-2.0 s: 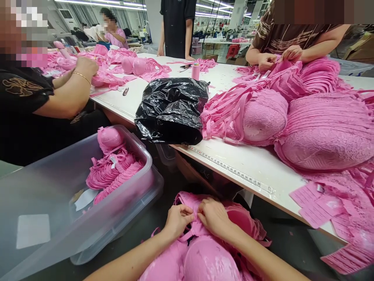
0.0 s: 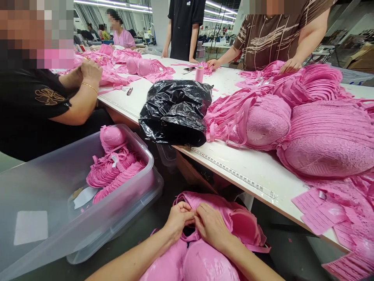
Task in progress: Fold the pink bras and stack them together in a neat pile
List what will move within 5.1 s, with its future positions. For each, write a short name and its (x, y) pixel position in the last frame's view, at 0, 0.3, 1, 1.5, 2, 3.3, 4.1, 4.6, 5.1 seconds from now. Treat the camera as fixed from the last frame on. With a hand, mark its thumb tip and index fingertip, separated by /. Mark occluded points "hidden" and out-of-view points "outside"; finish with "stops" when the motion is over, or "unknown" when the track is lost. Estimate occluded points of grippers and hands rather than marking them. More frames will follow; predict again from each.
pink bra: (221, 215) (222, 214) (224, 213) (222, 212) (223, 210) (215, 221) (210, 217) (207, 216) (207, 215)
left hand: (198, 215)/(191, 211) (199, 215)/(197, 215) (201, 218)/(196, 212) (197, 216)/(191, 212) (203, 215)/(200, 212) (197, 217)/(195, 210) (197, 222)/(197, 212) (193, 219)/(196, 206) (194, 216)/(194, 210)
right hand: (197, 217)/(196, 220) (199, 214)/(199, 219) (201, 219)/(202, 227) (210, 221)/(207, 227) (208, 218)/(206, 226) (215, 209)/(215, 212) (215, 209)/(214, 212) (213, 211)/(210, 213) (211, 212)/(206, 214)

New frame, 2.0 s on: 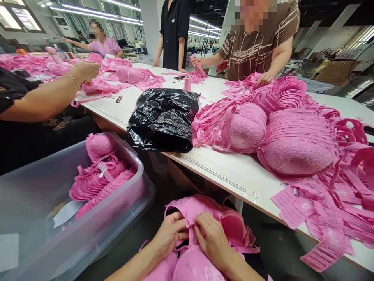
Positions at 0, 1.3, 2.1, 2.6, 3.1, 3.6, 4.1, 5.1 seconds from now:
pink bra: (212, 214) (204, 227) (200, 223) (197, 222) (197, 221) (208, 217) (208, 216) (213, 220)
left hand: (192, 222)/(190, 219) (187, 224)/(185, 217) (187, 229)/(187, 219) (183, 227)/(186, 213) (184, 224)/(184, 217) (184, 225)/(180, 223) (188, 229)/(184, 223) (195, 225)/(192, 221)
right hand: (198, 224)/(196, 232) (203, 214)/(204, 217) (204, 214)/(203, 218) (202, 216)/(199, 218) (200, 218)/(195, 220) (189, 228)/(189, 234) (190, 226)/(192, 235) (198, 234)/(202, 240)

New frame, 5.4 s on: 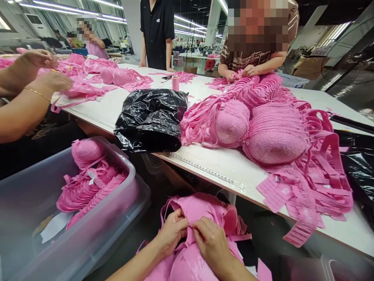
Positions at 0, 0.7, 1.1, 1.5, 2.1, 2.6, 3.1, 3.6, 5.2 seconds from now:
pink bra: (210, 213) (203, 223) (200, 223) (203, 225) (196, 223) (196, 219) (188, 218) (185, 220) (191, 207)
left hand: (194, 221)/(191, 216) (190, 221)/(192, 213) (189, 226)/(187, 217) (188, 222)/(188, 213) (184, 217)/(188, 210) (186, 217)/(178, 228) (178, 208)/(171, 219) (183, 215)/(181, 210) unknown
right hand: (196, 226)/(193, 233) (207, 208)/(204, 200) (210, 221)/(205, 216) (222, 228)/(213, 225) (209, 225)/(198, 210) (201, 212)/(193, 204) (197, 215)/(196, 216) (196, 216)/(195, 214) (181, 170)/(173, 167)

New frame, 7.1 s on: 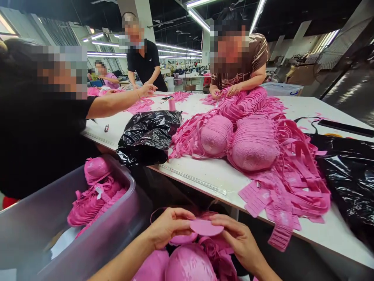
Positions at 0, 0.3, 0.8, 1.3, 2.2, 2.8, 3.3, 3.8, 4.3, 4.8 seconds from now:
pink bra: (196, 219) (196, 219) (196, 219) (196, 219) (196, 219) (196, 219) (196, 219) (194, 229) (190, 226) (201, 236)
pink oval bra pad: (206, 228) (213, 239) (220, 240) (218, 232) (213, 235) (222, 252) (217, 258) (250, 249) hidden hidden
left hand: (193, 223)/(194, 218) (202, 247)/(202, 226) (208, 245)/(209, 243) (212, 238)/(211, 242) (216, 232)/(213, 232) (215, 245)/(215, 243) (216, 243)/(206, 249) (218, 244)/(217, 250) (216, 224)/(222, 218) (224, 223)/(229, 228)
right hand: (217, 227)/(210, 223) (228, 243)/(219, 238) (227, 262)/(218, 241) (225, 241)/(221, 236) (220, 241)/(209, 234) (216, 246)/(208, 241) (218, 260)/(209, 244) (244, 242)/(239, 241) unknown

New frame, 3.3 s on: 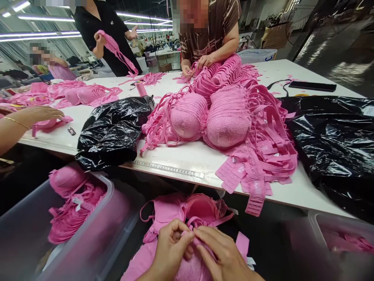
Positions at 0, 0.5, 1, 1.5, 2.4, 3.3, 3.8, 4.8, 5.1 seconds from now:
pink bra: (183, 209) (188, 212) (185, 211) (196, 219) (191, 214) (189, 212) stops
pink oval bra pad: (199, 244) (232, 222) hidden hidden (231, 231) (226, 229) (224, 226) (224, 224) (222, 221)
left hand: (196, 231)/(189, 237) (203, 225)/(203, 231) (201, 206)/(207, 199) (209, 204)/(214, 206) (216, 230)/(221, 234) (213, 224)/(217, 228) (213, 224)/(217, 228) stops
right hand: (200, 245)/(190, 233) (225, 218)/(222, 217) unknown

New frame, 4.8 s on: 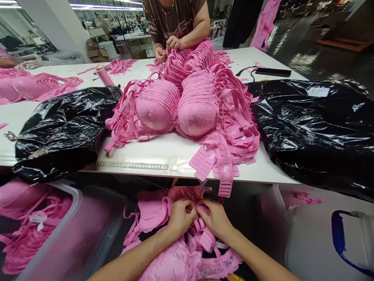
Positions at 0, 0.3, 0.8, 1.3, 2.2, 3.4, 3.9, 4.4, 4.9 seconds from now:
pink bra: (169, 206) (169, 205) (169, 206) (168, 205) (168, 205) (164, 207) (163, 207) (160, 210) (166, 209)
left hand: (192, 210)/(195, 214) (192, 210)/(196, 214) (191, 210)/(195, 213) (191, 209)/(195, 212) (191, 218)/(197, 218) (194, 216)/(196, 222) (192, 215)/(195, 222) (190, 222)/(191, 220) (195, 223)/(199, 215)
right hand: (200, 209)/(196, 207) (199, 207)/(195, 208) (198, 207)/(193, 207) (198, 206)/(193, 199) (195, 205)/(192, 203) (195, 212)/(197, 208) (189, 211)/(194, 217) (190, 209)/(194, 213) (197, 217)/(201, 221)

